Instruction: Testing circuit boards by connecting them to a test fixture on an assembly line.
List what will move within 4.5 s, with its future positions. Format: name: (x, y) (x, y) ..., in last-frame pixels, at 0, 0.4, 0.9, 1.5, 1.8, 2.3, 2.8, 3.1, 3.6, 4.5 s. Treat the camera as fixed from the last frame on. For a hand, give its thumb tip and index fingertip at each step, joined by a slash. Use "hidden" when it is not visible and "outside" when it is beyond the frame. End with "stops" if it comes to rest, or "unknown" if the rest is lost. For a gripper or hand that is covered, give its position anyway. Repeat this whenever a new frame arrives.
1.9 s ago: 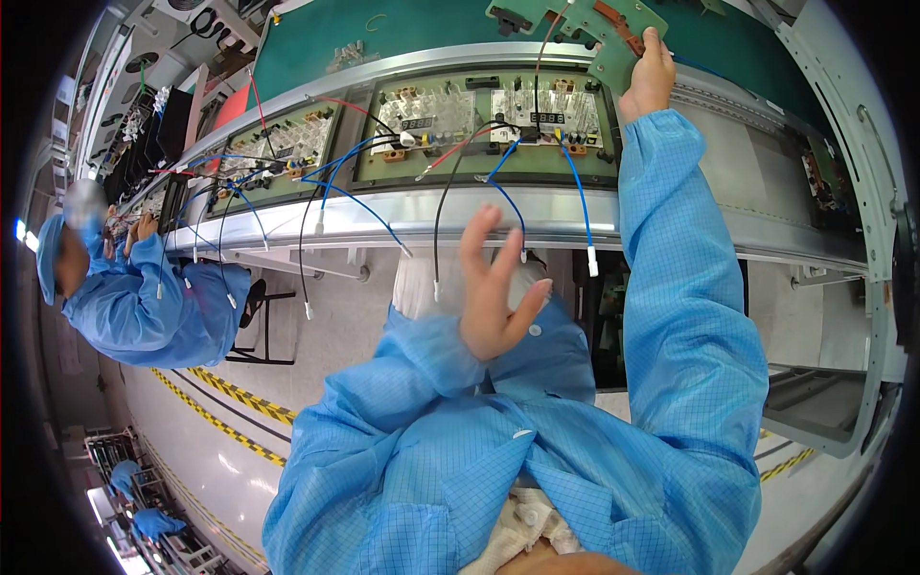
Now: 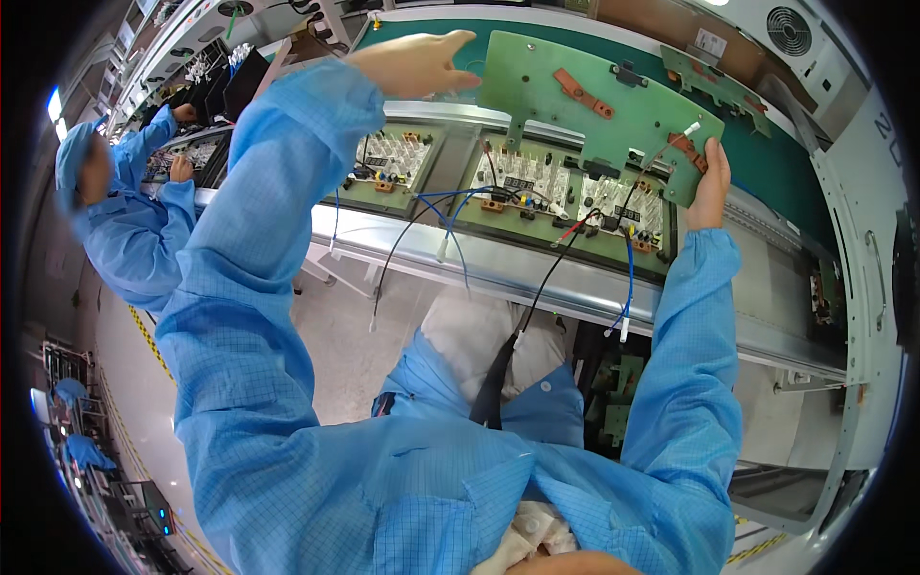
green fixture cover plate with brown latches: (601, 115) (603, 127) (599, 130) (593, 147) (598, 150) (604, 155) (608, 154) (601, 156) (603, 166) (602, 170)
left hand: (476, 80)/(476, 39) (514, 85)/(507, 92) (498, 87)/(498, 92) (488, 107)/(487, 112) (491, 107)/(489, 112) (495, 114)/(499, 117) (513, 105)/(504, 115) (518, 107)/(507, 115) (519, 111)/(507, 127) (524, 135)/(512, 128)
right hand: (713, 138)/(700, 129) (714, 136)/(701, 130) (706, 139)/(694, 131) (708, 157)/(697, 143) (712, 163)/(701, 147) (717, 168)/(705, 152) (716, 160)/(702, 152) (704, 156)/(689, 154) (693, 159)/(681, 161) (692, 170)/(680, 171)

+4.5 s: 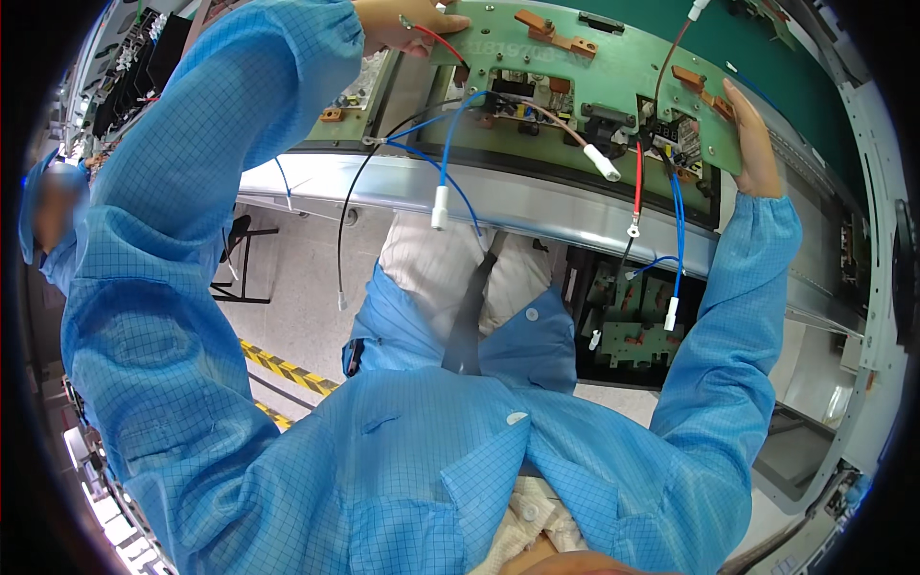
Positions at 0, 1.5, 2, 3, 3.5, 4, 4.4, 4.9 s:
green fixture cover plate with brown latches: (592, 69) (592, 53) (635, 20) outside outside stops
left hand: (466, 25)/(450, 18) (455, 1)/outside outside outside outside (159, 27)/(163, 14) (199, 83)/(204, 43) (359, 150)/(326, 118)
right hand: (727, 83)/(706, 80) (731, 66)/(719, 39) (773, 54)/(760, 28) outside (702, 111)/(697, 102) (686, 112)/(692, 102) (692, 110)/(699, 101) (696, 112)/(695, 105)

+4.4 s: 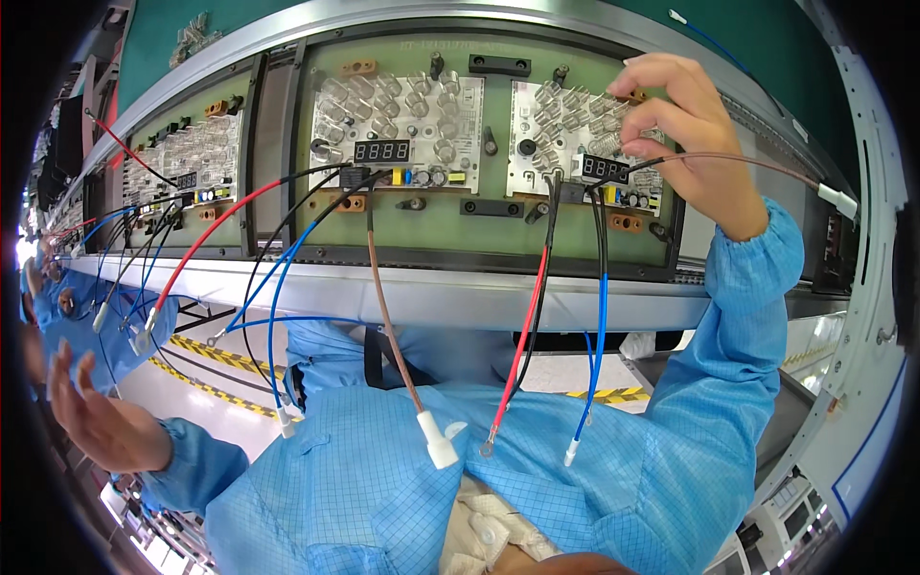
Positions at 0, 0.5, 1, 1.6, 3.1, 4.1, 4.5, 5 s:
black-framed green pallet with two wired circuit boards: (493, 148) (493, 148) (493, 148) (493, 148) (541, 149) (345, 148) (290, 141) (290, 145)
black-framed green pallet with two wired circuit boards: (175, 165) (175, 165) (175, 165) (175, 165) (164, 199) (106, 222) (104, 196) (105, 205)
left hand: (85, 395)/(64, 368) (204, 369)/(163, 401) (168, 320)/(117, 298) (156, 294)/(119, 279) (252, 296)/(253, 284) (138, 260)/(138, 260) (129, 232)/(131, 231) (153, 242)/(150, 231)
right hand: (636, 144)/(647, 135) (643, 144)/(640, 138) (642, 141)/(632, 122) (621, 139)/(628, 119) (727, 178)/(705, 199) (528, 131)/(516, 169) (454, 89)/(454, 145) outside

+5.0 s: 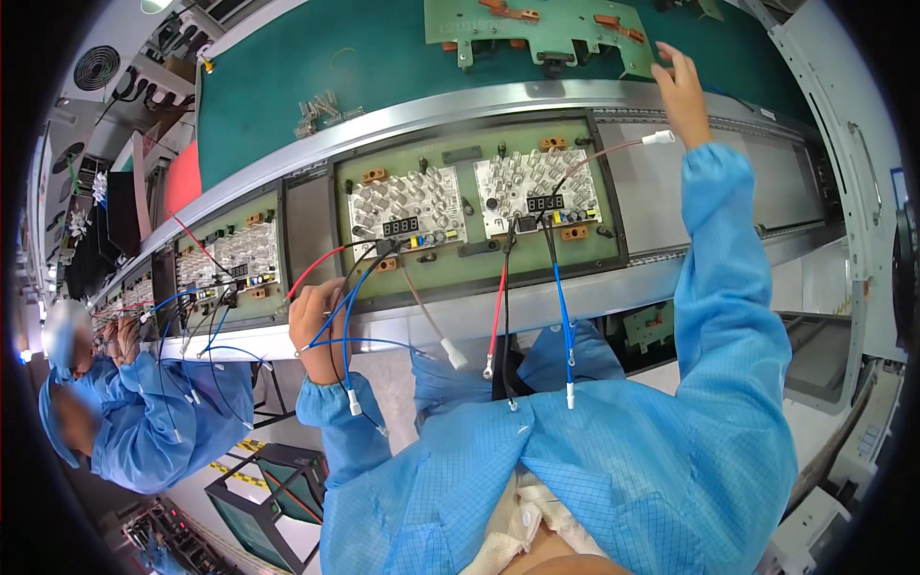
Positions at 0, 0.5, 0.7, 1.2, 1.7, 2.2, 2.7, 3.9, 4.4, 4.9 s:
green fixture cover plate with brown latches: (546, 26) (525, 21) (520, 13) outside (805, 344) (473, 563) (393, 104) (445, 156) (477, 154) (473, 172)
left hand: (341, 297)/(341, 286) (317, 298)/(321, 287) (316, 304)/(319, 294) (277, 349)/(291, 311) (282, 467)/(273, 429) (116, 490)/(114, 416) (223, 191)/(248, 180) (310, 175)/(327, 187) (331, 169)/(347, 176) (337, 186)/(354, 206)
right hand: (659, 58)/(657, 45) (624, 32)/(614, 28) (634, 9)/outside (807, 46)/(789, 28) (869, 335)/(869, 291) unknown

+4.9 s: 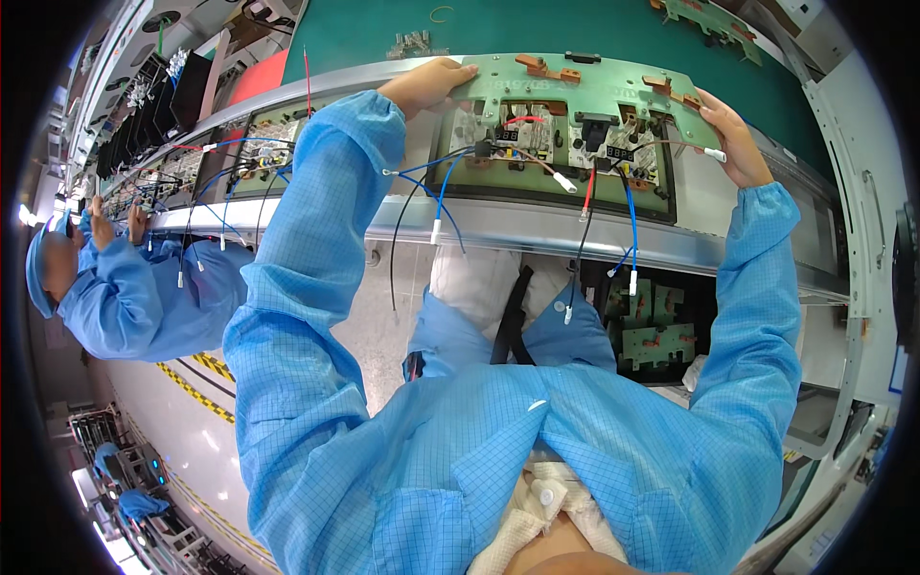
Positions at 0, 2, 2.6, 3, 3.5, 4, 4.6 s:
green fixture cover plate with brown latches: (586, 95) (600, 90) (585, 95) (590, 100) (597, 113) (607, 115) (614, 115)
left hand: (478, 67)/(475, 93) (499, 62)/(497, 79) (478, 71)/(478, 82) (479, 72)/(481, 81) (494, 84)/(492, 92) (509, 85)/(504, 97) (518, 85)/(513, 93)
right hand: (703, 104)/(685, 88) (724, 113)/(711, 87) (704, 117)/(691, 94) (706, 120)/(691, 96) (708, 135)/(694, 112) (707, 140)/(693, 114) (703, 108)/(695, 96)

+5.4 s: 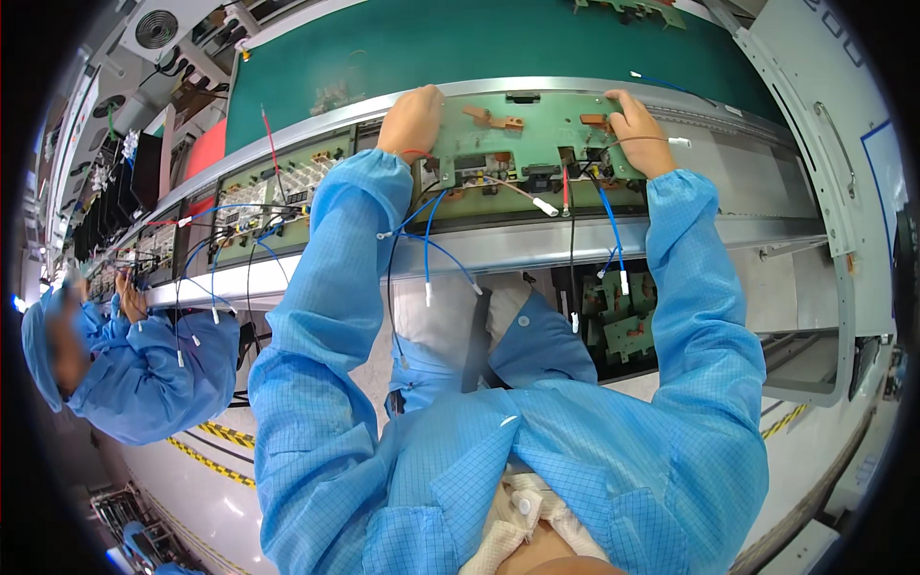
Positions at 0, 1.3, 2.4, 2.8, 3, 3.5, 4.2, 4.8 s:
left hand: (439, 99)/(436, 101) (469, 76)/(470, 79) (443, 100)/(439, 111) (448, 93)/(444, 99) (458, 78)/(458, 66) (454, 89)/(461, 71) (407, 151)/(410, 121) (598, 257)/(587, 195)
right hand: (617, 114)/(611, 97) (620, 99)/(601, 75) (592, 109)/(583, 100) (600, 99)/(585, 82) (604, 92)/(588, 75) (609, 95)/(595, 84) (650, 167)/(641, 137) (628, 215)/(632, 197)

